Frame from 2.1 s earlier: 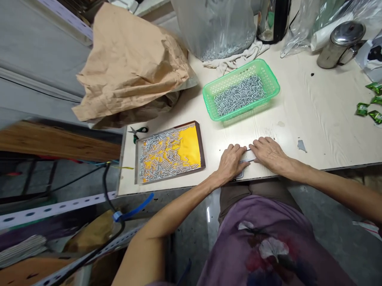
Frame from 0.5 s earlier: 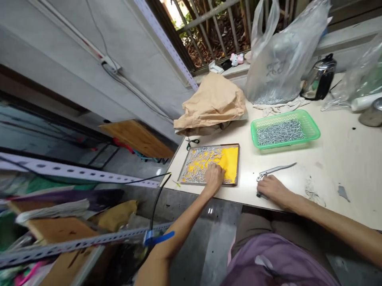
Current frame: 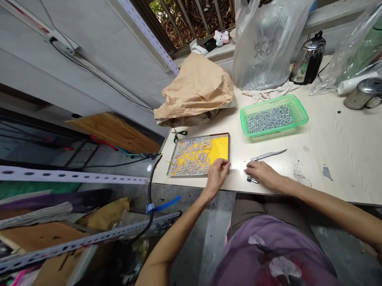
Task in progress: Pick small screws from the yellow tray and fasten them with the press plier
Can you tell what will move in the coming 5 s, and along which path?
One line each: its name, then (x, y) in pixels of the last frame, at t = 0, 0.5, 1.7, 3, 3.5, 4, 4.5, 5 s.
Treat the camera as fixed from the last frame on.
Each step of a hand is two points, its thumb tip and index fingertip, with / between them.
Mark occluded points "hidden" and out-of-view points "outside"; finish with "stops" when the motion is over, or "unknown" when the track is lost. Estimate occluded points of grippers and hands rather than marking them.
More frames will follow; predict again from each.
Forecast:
silver metal press plier: (257, 164) (256, 163) (259, 171) (269, 172) (269, 168) (260, 166) (258, 162) (260, 166)
left hand: (227, 164)/(228, 165) (254, 194)/(258, 193) (251, 174)/(248, 178) (270, 176)/(272, 161) (272, 168)/(269, 164) (281, 181)/(282, 173) (284, 200)/(280, 188) (213, 155)/(212, 157)
right hand: (251, 172)/(247, 175) (248, 174)/(249, 176) (275, 178)/(271, 175) (271, 176)/(271, 160) (270, 167)/(273, 163) (276, 151)/(275, 152) (250, 173)/(249, 177) (265, 117)/(262, 113)

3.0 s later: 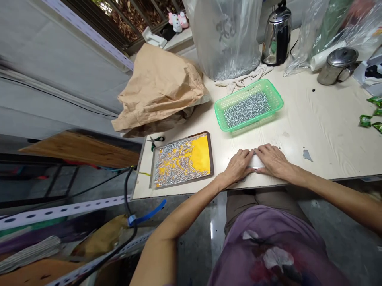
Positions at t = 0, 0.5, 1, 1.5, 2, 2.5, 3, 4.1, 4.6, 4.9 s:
silver metal press plier: (254, 164) (254, 160) (245, 159) (242, 156) (241, 161) (243, 161) (244, 161) (248, 161) stops
small silver screw: hidden hidden hidden hidden hidden hidden (211, 161) (242, 169) stops
left hand: (255, 168)/(255, 152) (255, 159)/(253, 156) (266, 170)/(266, 162) (271, 189)/(267, 177) (194, 158)/(193, 160) (188, 160)/(190, 161) (209, 162)/(210, 163) (242, 170)/(243, 173) stops
right hand: (256, 167)/(254, 152) (254, 159)/(257, 154) (257, 141)/(257, 142) (234, 169)/(235, 172) (235, 108)/(233, 105) (252, 164)/(250, 163) (257, 161)/(254, 163) (259, 160)/(255, 162) (255, 163)/(249, 144) (254, 162)/(249, 142)

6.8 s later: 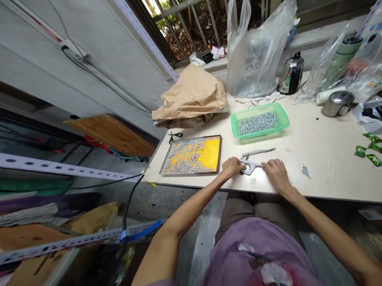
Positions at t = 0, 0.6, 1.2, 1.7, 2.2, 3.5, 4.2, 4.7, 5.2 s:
silver metal press plier: (251, 162) (250, 165) (250, 165) (249, 166) (250, 165) (249, 166) (251, 167) (252, 175) (252, 176)
small silver screw: hidden hidden hidden hidden (235, 167) (243, 173) (243, 176) (244, 182) (245, 183)
left hand: (246, 168)/(241, 170) (243, 174)/(241, 177) (230, 121)/(233, 119) (205, 145)/(205, 147) (229, 164)/(231, 165) (246, 172)/(240, 176) (244, 177)/(242, 179) (246, 183)/(244, 184) (248, 186)/(244, 186)
right hand: (265, 167)/(261, 164) (264, 165)/(260, 163) (264, 165)/(260, 162) (263, 164)/(259, 163) (263, 167)/(258, 163) (261, 166)/(258, 169) (262, 163)/(259, 164) (262, 157)/(259, 162) (261, 156)/(259, 161)

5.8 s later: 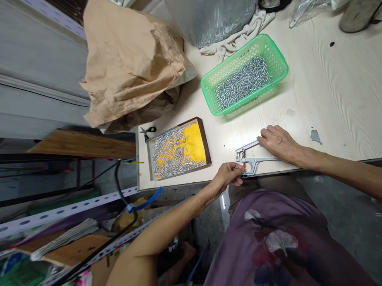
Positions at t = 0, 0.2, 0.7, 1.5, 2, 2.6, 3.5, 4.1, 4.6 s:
silver metal press plier: (251, 157) (252, 159) (251, 158) (249, 143) (239, 143) (238, 141) (237, 147) (248, 147) (248, 146)
left hand: (247, 169)/(244, 171) (248, 168)/(244, 171) (248, 165)/(245, 158) (250, 145)/(248, 144) (257, 152)/(259, 141) (266, 171)/(268, 166) (182, 142)/(186, 145) (226, 155)/(230, 156) (239, 154)/(238, 157)
right hand: (261, 143)/(262, 144) (260, 161)/(259, 143) (260, 158)/(256, 145) (251, 142)/(253, 142) (255, 128)/(252, 125) (228, 156)/(232, 159) (246, 148)/(247, 148) (267, 144)/(262, 148) (265, 144)/(261, 147)

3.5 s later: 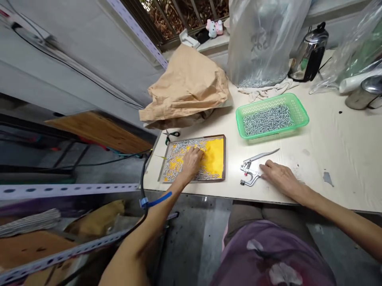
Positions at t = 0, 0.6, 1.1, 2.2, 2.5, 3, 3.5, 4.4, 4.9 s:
silver metal press plier: (254, 170) (263, 172) (262, 171) (263, 172) (263, 173) (262, 171) (270, 168) (259, 169) (258, 171)
left hand: (202, 153)/(204, 157) (240, 175)/(242, 176) (254, 177)/(251, 180) (260, 181)/(256, 185) (258, 182)/(256, 186) (257, 183)/(255, 186) (271, 173)/(271, 157) (283, 186)/(283, 175) (283, 192)/(279, 183)
right hand: (262, 172)/(262, 173) (281, 174)/(275, 176) (280, 174)/(274, 175) (278, 176)/(273, 176) (275, 178)/(267, 152) (276, 175)/(273, 159) (275, 172)/(272, 160) (283, 159)/(274, 159) (282, 157)/(271, 159)

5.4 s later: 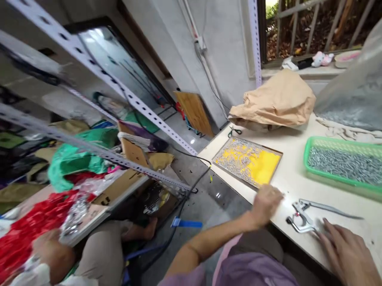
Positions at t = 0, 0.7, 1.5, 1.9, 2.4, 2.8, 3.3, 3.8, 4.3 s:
silver metal press plier: (305, 212) (307, 215) (348, 229) (337, 225) (312, 216) (309, 214) (309, 215) (309, 215) (320, 217)
small silver screw: hidden hidden hidden hidden (297, 210) (299, 215) (298, 216) (298, 219) hidden
left hand: (282, 199)/(284, 198) (257, 165)/(257, 168) (292, 206)/(291, 211) (321, 168)/(328, 165) (301, 212)/(293, 209) (302, 215)/(296, 216) (304, 221)/(297, 221) (304, 223)/(297, 222) (315, 225)/(320, 211)

